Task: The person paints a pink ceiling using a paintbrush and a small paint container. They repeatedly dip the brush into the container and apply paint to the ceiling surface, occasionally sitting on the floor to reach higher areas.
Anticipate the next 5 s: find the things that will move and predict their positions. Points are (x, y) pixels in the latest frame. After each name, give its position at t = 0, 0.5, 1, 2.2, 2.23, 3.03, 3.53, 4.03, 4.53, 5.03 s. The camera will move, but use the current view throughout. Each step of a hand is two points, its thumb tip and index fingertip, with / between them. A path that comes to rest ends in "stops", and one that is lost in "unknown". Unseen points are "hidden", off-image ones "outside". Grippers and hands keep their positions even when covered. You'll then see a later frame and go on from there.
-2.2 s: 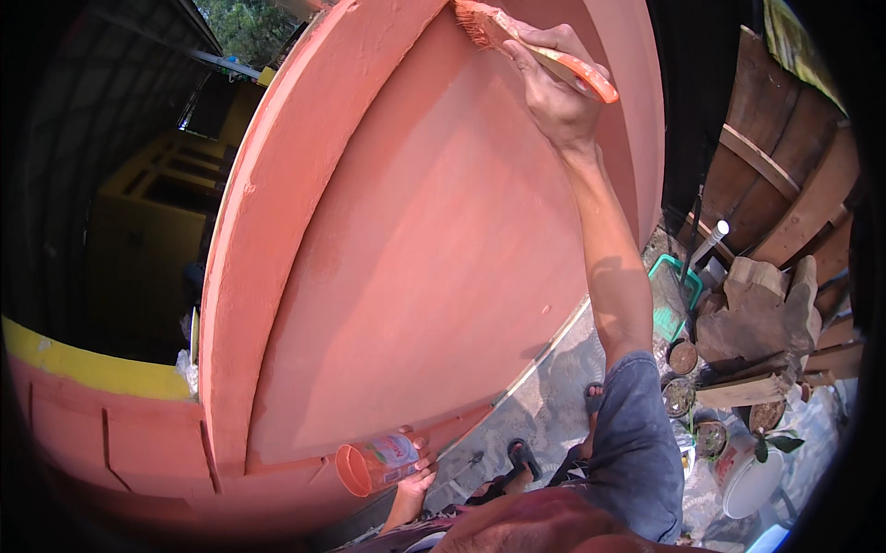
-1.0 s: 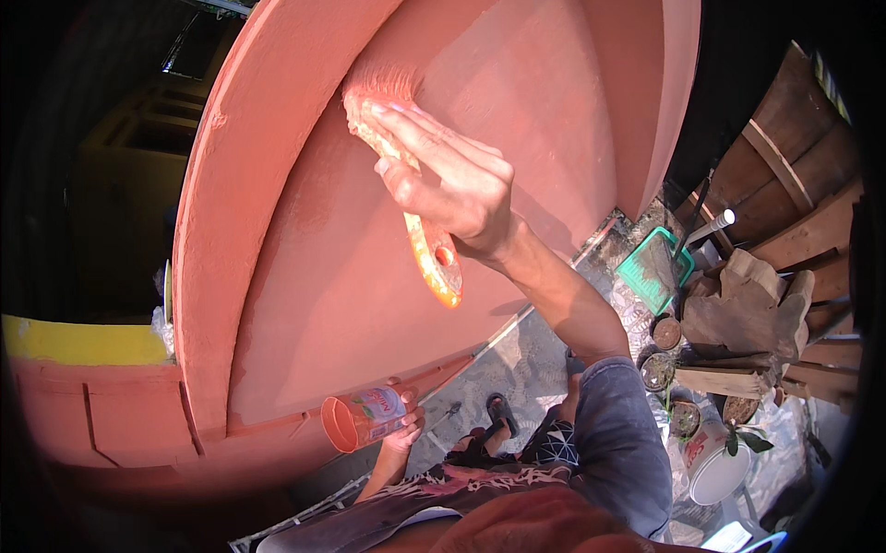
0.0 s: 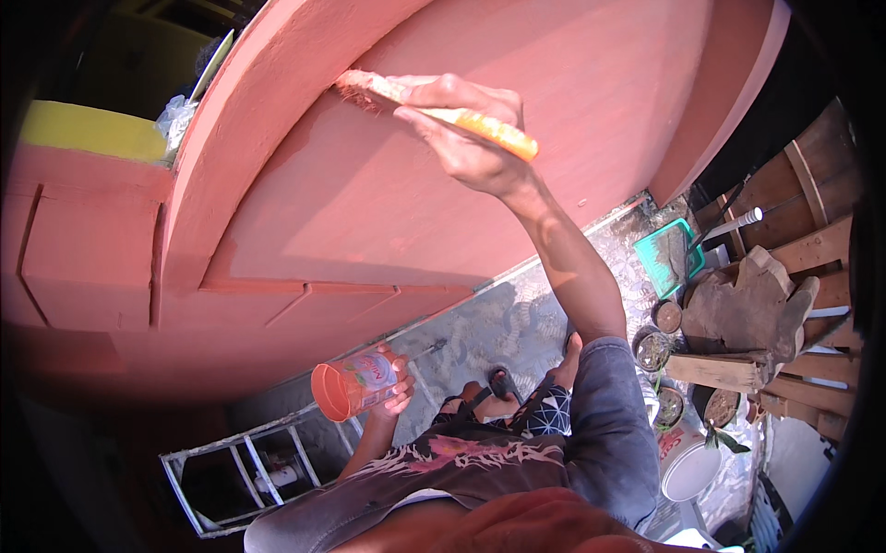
paintbrush with orange-tipped handle: (432, 106) (351, 201) (582, 55) (342, 211) (375, 205) (355, 210) (247, 306) (252, 273) (298, 231) (261, 309)
small plastic paint cup: (354, 384) (341, 401) (341, 401) (323, 402) (323, 404) (321, 416) (312, 432) (311, 444) (308, 445) (308, 451)
left hand: (369, 361)/(381, 348) (353, 383)/(360, 372) (353, 383)/(358, 373) (331, 387)/(337, 378) (332, 387)/(339, 378) (329, 399)/(332, 390) (319, 416)/(320, 408) (318, 431)/(319, 421) stops
right hand: (401, 116)/(407, 106) (340, 200)/(343, 195) (527, 35)/(530, 29) (312, 216)/(309, 213) (335, 201)/(331, 196) (335, 198)/(341, 197) (240, 305)/(238, 305) (250, 278)/(251, 272) (288, 229)/(293, 224) (262, 303)/(264, 303)

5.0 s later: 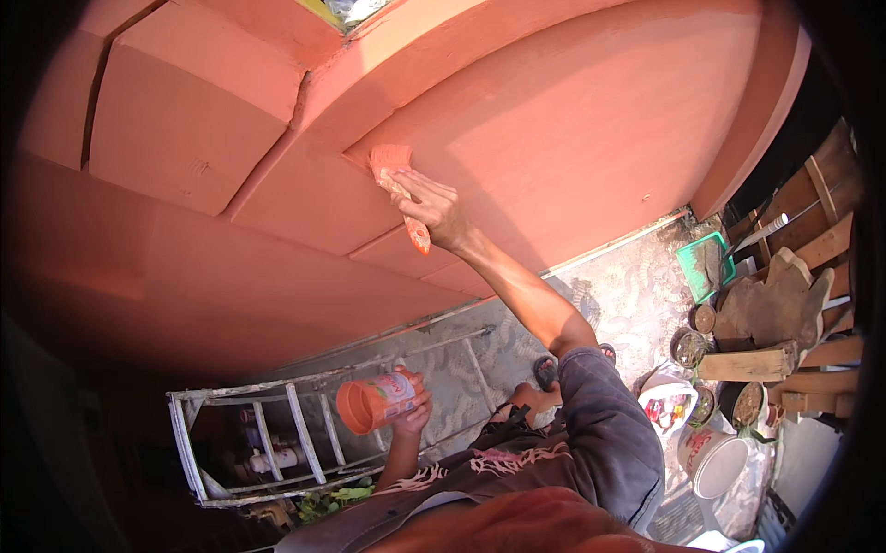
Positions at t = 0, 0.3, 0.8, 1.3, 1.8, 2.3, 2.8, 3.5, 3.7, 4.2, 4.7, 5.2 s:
paintbrush with orange-tipped handle: (401, 196) (586, 85) (676, 251) (649, 361) (381, 433) (387, 426) (411, 412) (425, 426) (427, 428) (470, 416) (478, 416) (451, 428)
small plastic paint cup: (377, 401) (398, 418) (474, 362) (488, 356) (462, 375) (460, 387) (450, 393) (469, 372) (470, 369) (487, 369) (488, 362) (498, 360)
left hand: (389, 384)/(396, 369) (408, 397)/(416, 379) (468, 358)/(495, 343) (472, 351)/(508, 347) (434, 364)/(469, 360) (425, 369)/(453, 360) (419, 368)/(451, 360) (430, 359)/(461, 357) (428, 356)/(465, 355) (436, 354)/(474, 347) (436, 350)/(477, 338) (453, 346)/(491, 338)
right hand: (405, 190)/(409, 189) (578, 82)/(582, 80) (691, 239)/(688, 241) (677, 367)/(660, 348) (374, 435)/(383, 425) (384, 435)/(383, 423) (407, 422)/(411, 411) (443, 440)/(417, 433) (442, 439)/(418, 434) (453, 407)/(463, 405) (461, 415)/(474, 412) (444, 428)/(441, 424)

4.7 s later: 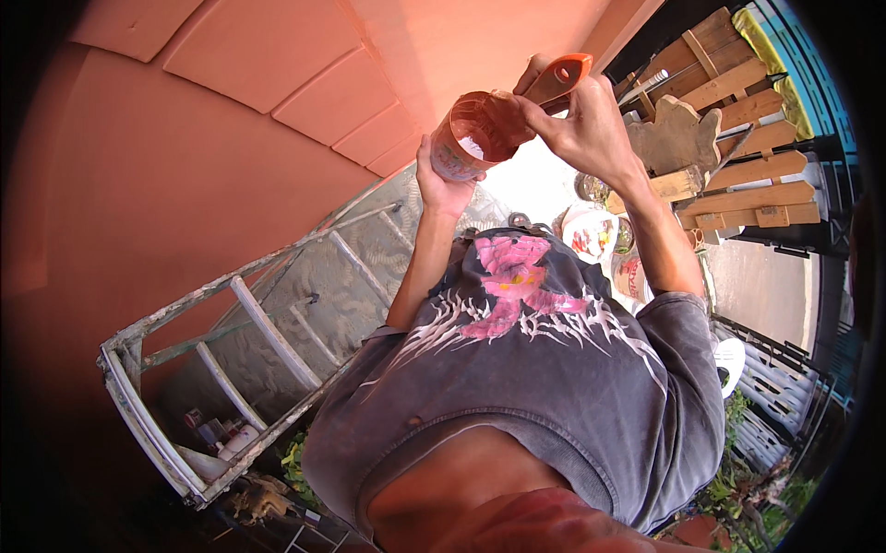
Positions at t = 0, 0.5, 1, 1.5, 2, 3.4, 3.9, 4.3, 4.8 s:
paintbrush with orange-tipped handle: (540, 94) (522, 111) (542, 87) (550, 20) outside outside outside outside outside
small plastic paint cup: (472, 137) (478, 136) (465, 130) (415, 116) (386, 117) (340, 132) (345, 147) (335, 166) (331, 164)
left hand: (418, 138)/(451, 123) (431, 133)/(463, 122) (425, 125)/(461, 112) (396, 120)/(429, 99) (379, 111)/(400, 92) (344, 125)/(361, 111) (346, 142)/(362, 126) (331, 161)/(351, 142) (333, 159)/(349, 141)
right hand: (524, 101)/(533, 96) (510, 123)/(512, 110) (552, 72)/(551, 74) (575, 26)/(565, 22) outside outside outside outside outside

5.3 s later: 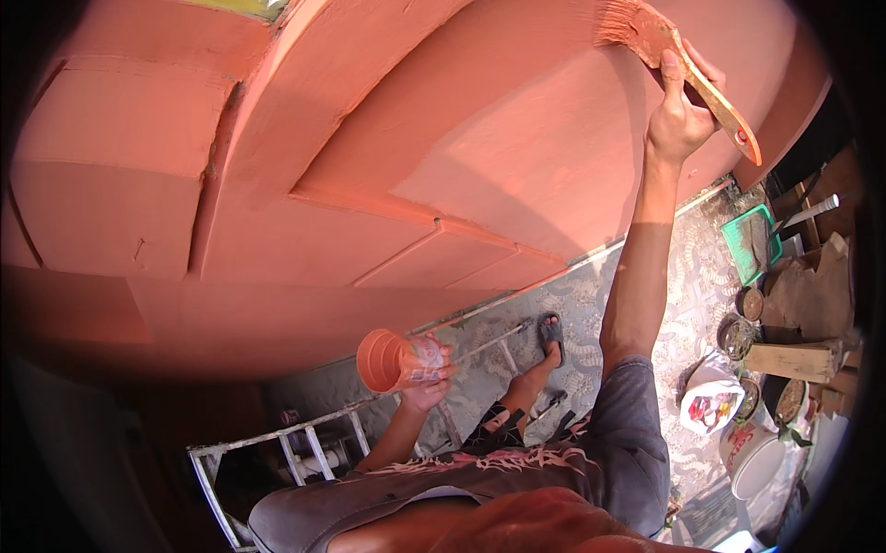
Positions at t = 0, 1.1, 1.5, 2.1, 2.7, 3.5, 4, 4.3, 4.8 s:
paintbrush with orange-tipped handle: (680, 66) (710, 35) (699, 20) (670, 84) (692, 64) hidden (755, 21) hidden hidden
small plastic paint cup: (400, 361) (424, 350) (467, 345) (494, 264) (525, 258) (568, 234) (597, 202) (616, 195) (630, 174)
left hand: (411, 349)/(428, 334) (435, 337)/(455, 318) (480, 326)/(505, 310) (506, 255)/(531, 241) (538, 244)/(563, 234) (578, 225)/(598, 211) (605, 191)/(626, 183) (622, 180)/(645, 173) (636, 162)/(656, 157)
right hand: (660, 56)/(679, 51) (698, 14)/(707, 10) (681, 13)/(687, 1) (656, 58)/(659, 42) (684, 36)/(688, 29) unknown

